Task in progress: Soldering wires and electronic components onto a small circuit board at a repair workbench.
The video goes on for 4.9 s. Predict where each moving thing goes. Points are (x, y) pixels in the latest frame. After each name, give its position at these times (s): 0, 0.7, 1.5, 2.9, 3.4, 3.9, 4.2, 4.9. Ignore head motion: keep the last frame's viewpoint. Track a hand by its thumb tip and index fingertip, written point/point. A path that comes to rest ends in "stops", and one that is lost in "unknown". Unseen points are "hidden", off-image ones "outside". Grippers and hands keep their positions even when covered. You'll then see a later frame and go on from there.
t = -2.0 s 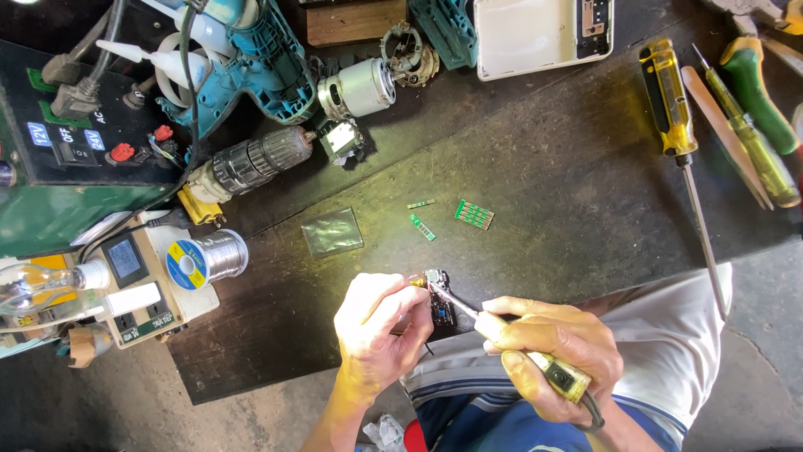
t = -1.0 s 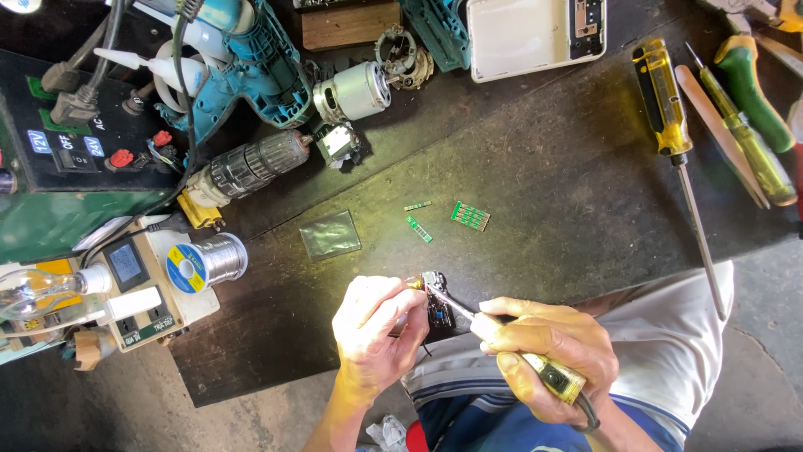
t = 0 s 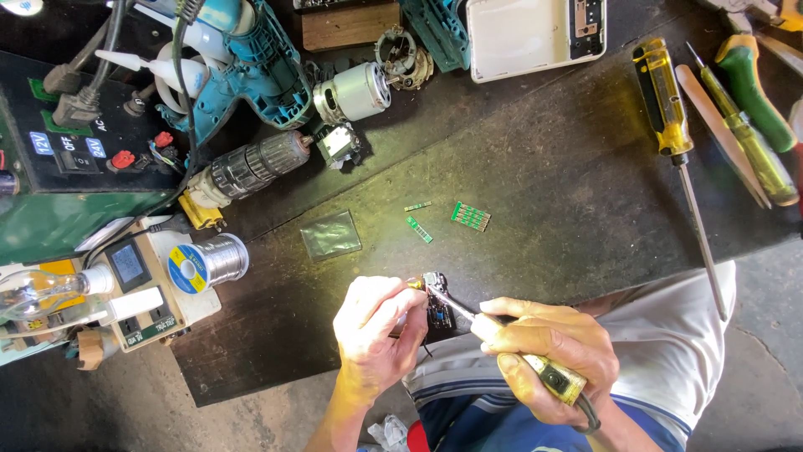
yellow-handled soldering iron: (523, 353) (554, 347) (536, 347) (525, 345) (523, 345) (521, 344) (516, 341) (515, 341)
right hand: (509, 346)/(492, 342) (563, 370)/(536, 347) (512, 341)/(525, 326) (511, 321)/(520, 325) (504, 326)/(513, 325) (496, 320)/(510, 323) (495, 321)/(506, 324) (490, 319)/(502, 324)

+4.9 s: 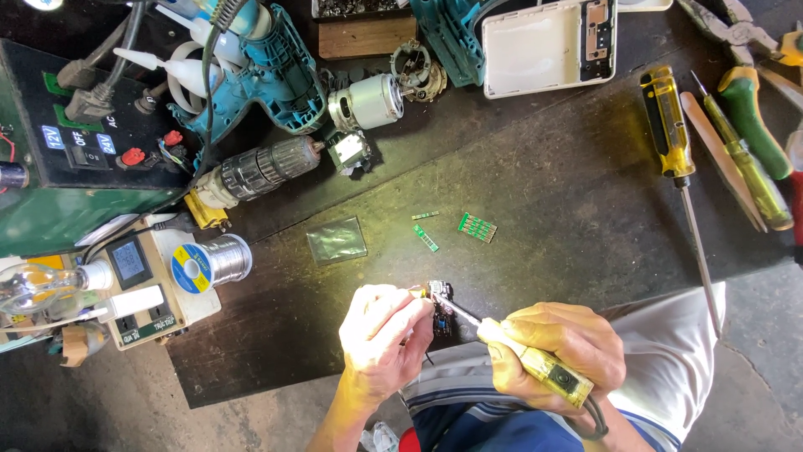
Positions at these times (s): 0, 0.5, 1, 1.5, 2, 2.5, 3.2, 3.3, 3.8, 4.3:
right hand: (495, 328)/(507, 334) (493, 331)/(507, 331) (490, 332)/(505, 331) (487, 330)/(502, 331) (485, 339)/(506, 336) (486, 347)/(501, 336) (490, 346)/(494, 342) (489, 347)/(493, 343) (491, 338)/(488, 341) (495, 339)/(487, 343)

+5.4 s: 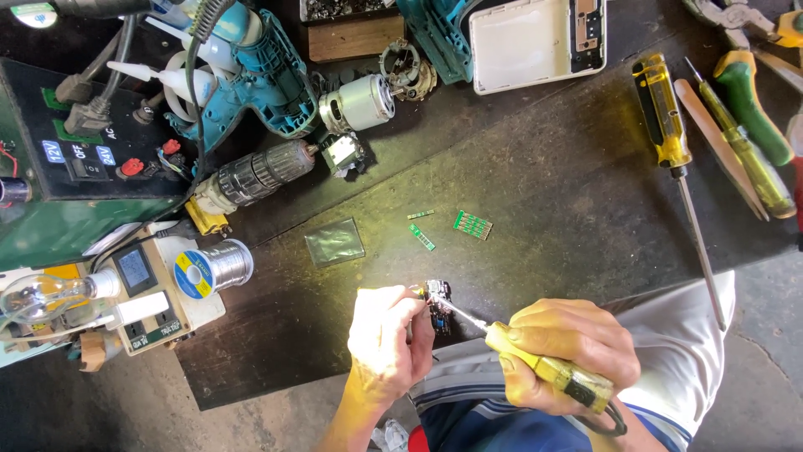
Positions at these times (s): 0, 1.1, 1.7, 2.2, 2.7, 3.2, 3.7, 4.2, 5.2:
yellow-handled soldering iron: (531, 355) (495, 346) (454, 321) (467, 329) (472, 327) (506, 353) (495, 326) (501, 255) (566, 429)
small circuit board with attached battery and coil: (432, 306) (423, 312) (406, 319) (420, 318) (423, 313) (428, 329) (402, 307) stops
metal tweezers: (720, 149) (720, 149) (720, 149) (720, 149) (720, 149) (720, 149) (720, 149) (618, 250) (457, 409)
left hand: (424, 308)/(422, 303) (407, 316)/(406, 310) (392, 346)/(388, 310) (367, 332)/(400, 320) (375, 315)/(408, 317) (430, 347)/(450, 361) (740, 200)/(734, 225) outside (440, 420)/(410, 427)
right hand: (504, 345)/(518, 335) (455, 366)/(467, 355) (433, 359)/(448, 327) (431, 355)/(445, 338) (437, 359)/(453, 337) (482, 378)/(496, 357) (516, 330)/(500, 302) (501, 340)/(506, 314) (511, 434)/(535, 445)

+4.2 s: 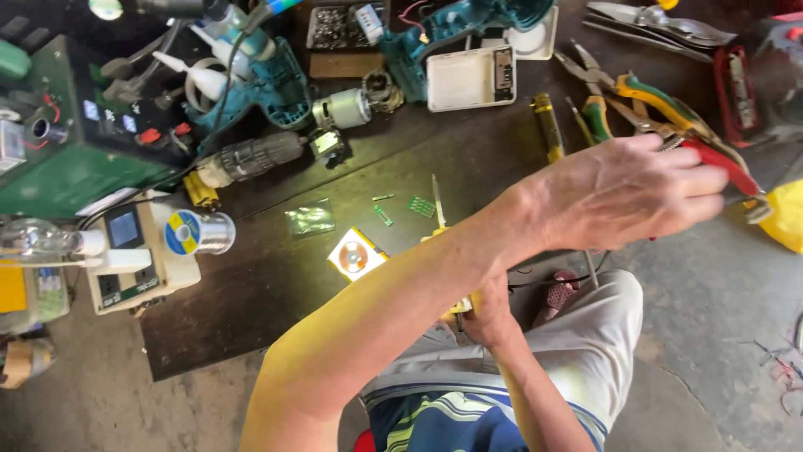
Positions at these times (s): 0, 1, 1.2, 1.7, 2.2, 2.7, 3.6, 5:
yellow-handled soldering iron: (443, 234) (475, 346) (435, 365) (461, 337) (449, 334) (432, 342) (422, 333) (416, 334)
metal tweezers: (516, 214) (390, 339) (349, 333) (301, 321) (333, 308) (353, 308) (354, 307) (355, 314)
left hand: (688, 200)/(682, 208) (380, 346)/(354, 352) (389, 363)/(390, 347) (325, 323)/(322, 323) (356, 303)/(355, 288) (372, 300)/(365, 284) stops
right hand: (439, 304)/(444, 282) (435, 355)/(453, 364) (438, 389)/(432, 393) (444, 349)/(455, 340) (439, 338)/(434, 318) (420, 331)/(423, 321) (405, 320)/(413, 311) (403, 319)/(408, 315)

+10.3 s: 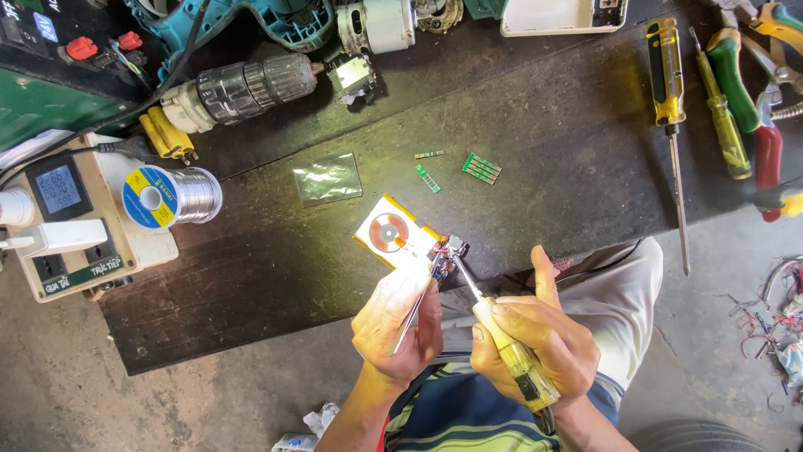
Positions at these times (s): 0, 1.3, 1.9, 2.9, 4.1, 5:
yellow-handled soldering iron: (506, 339) (501, 337) (501, 337) (541, 336) (491, 271) (488, 238)
small circuit board with attached battery and coil: (405, 245) (405, 245) (405, 245) (405, 245) (417, 248) (408, 220)
metal tweezers: (413, 311) (414, 312) (413, 312) (403, 301) (306, 311) (333, 288)
left hand: (432, 292)/(425, 277) (432, 290)/(425, 277) (432, 289)/(425, 277) (427, 285)/(421, 272) (330, 305)/(340, 298) (358, 293)/(370, 296)
right hand: (484, 318)/(500, 317) (480, 313)/(492, 315) (479, 313)/(491, 314) (523, 316)/(538, 309) (435, 292)/(476, 275) (439, 262)/(465, 228)

